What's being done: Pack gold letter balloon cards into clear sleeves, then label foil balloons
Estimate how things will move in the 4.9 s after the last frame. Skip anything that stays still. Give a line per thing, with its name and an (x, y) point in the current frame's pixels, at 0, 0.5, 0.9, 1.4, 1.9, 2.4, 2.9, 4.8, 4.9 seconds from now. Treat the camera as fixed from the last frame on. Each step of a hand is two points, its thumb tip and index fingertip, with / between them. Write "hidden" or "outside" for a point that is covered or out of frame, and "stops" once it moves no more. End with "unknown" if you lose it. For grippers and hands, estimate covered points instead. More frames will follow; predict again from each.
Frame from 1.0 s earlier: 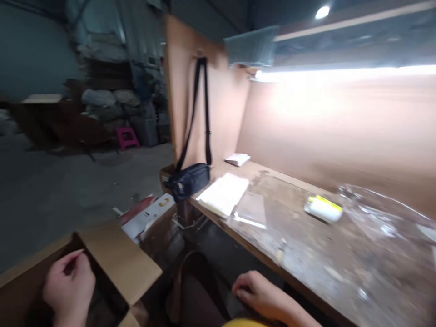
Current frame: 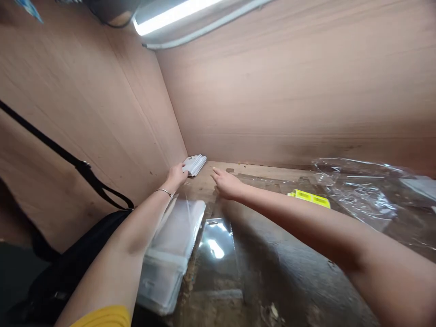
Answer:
left hand: (189, 170)/(185, 166) (193, 168)/(196, 159) (190, 167)/(192, 160) (193, 167)/(195, 160) (192, 167)/(197, 161) stops
right hand: (219, 187)/(212, 175) (200, 179)/(195, 167) (201, 180)/(196, 167) (200, 181)/(197, 169) stops

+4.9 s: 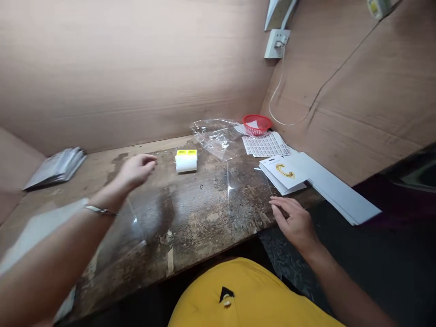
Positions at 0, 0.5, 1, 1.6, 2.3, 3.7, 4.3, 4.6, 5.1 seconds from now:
yellow barcode label roll: (186, 161) (187, 159) (194, 157) (201, 174) (196, 174) stops
white label backing paper piece: hidden hidden hidden hidden hidden hidden hidden (216, 174) (220, 184)
left hand: (152, 163)/(154, 160) (183, 162)/(178, 167) (179, 157)/(180, 155) (211, 164)/(209, 166) (209, 160)/(206, 164) (205, 160)/(197, 164) stops
right hand: (273, 205)/(266, 203) (206, 172)/(205, 164) (201, 151)/(203, 155) (236, 165)/(240, 170) (209, 160)/(212, 165) (211, 165)/(218, 168) (211, 166)/(218, 171) (212, 168)/(217, 173) (220, 177)/(225, 182)

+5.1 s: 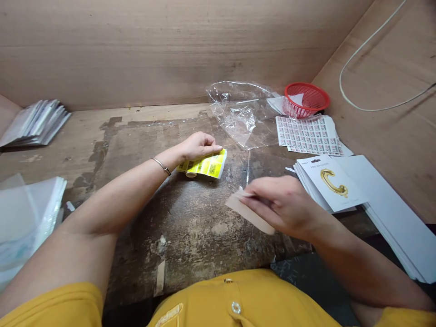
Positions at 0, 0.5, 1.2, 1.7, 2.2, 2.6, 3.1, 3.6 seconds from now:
yellow barcode label roll: (205, 164) (201, 160) (248, 174) (276, 137) (294, 113) (304, 100) stops
white label backing paper piece: (247, 209) (211, 220) (207, 228) stops
clear plastic sleeve: (271, 171) (271, 171) (271, 171) (271, 171) (271, 171) (298, 204) (296, 197) (384, 176)
left hand: (221, 151)/(209, 155) (190, 137)/(182, 136) (254, 178)/(243, 160) (216, 216)/(231, 205) (264, 175)/(267, 160) (262, 178)/(259, 169) (261, 168)/(261, 161) (281, 156)/(251, 125)
right hand: (248, 196)/(254, 204) (208, 197)/(208, 200) (258, 167)/(259, 155) unknown

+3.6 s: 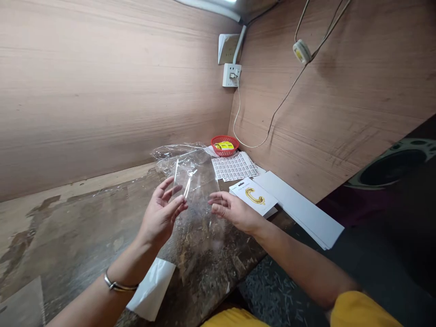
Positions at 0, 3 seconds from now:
white label backing paper piece: (153, 289) (148, 280)
clear plastic sleeve: (196, 198) (214, 150)
left hand: (187, 195)/(172, 178) (145, 290)/(148, 274)
right hand: (209, 207)/(210, 199) (229, 170)/(233, 162)

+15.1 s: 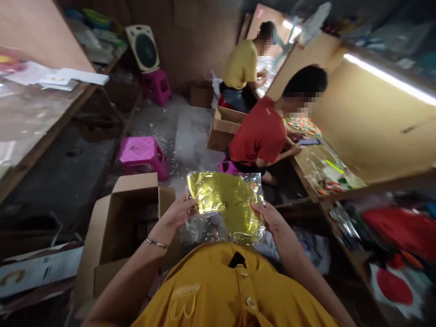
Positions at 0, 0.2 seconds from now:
bunch of gold foil balloons: (225, 205) (220, 172)
left hand: (199, 195)/(199, 190) (181, 167)/(190, 166)
right hand: (250, 203)/(249, 202) (239, 169)/(239, 169)

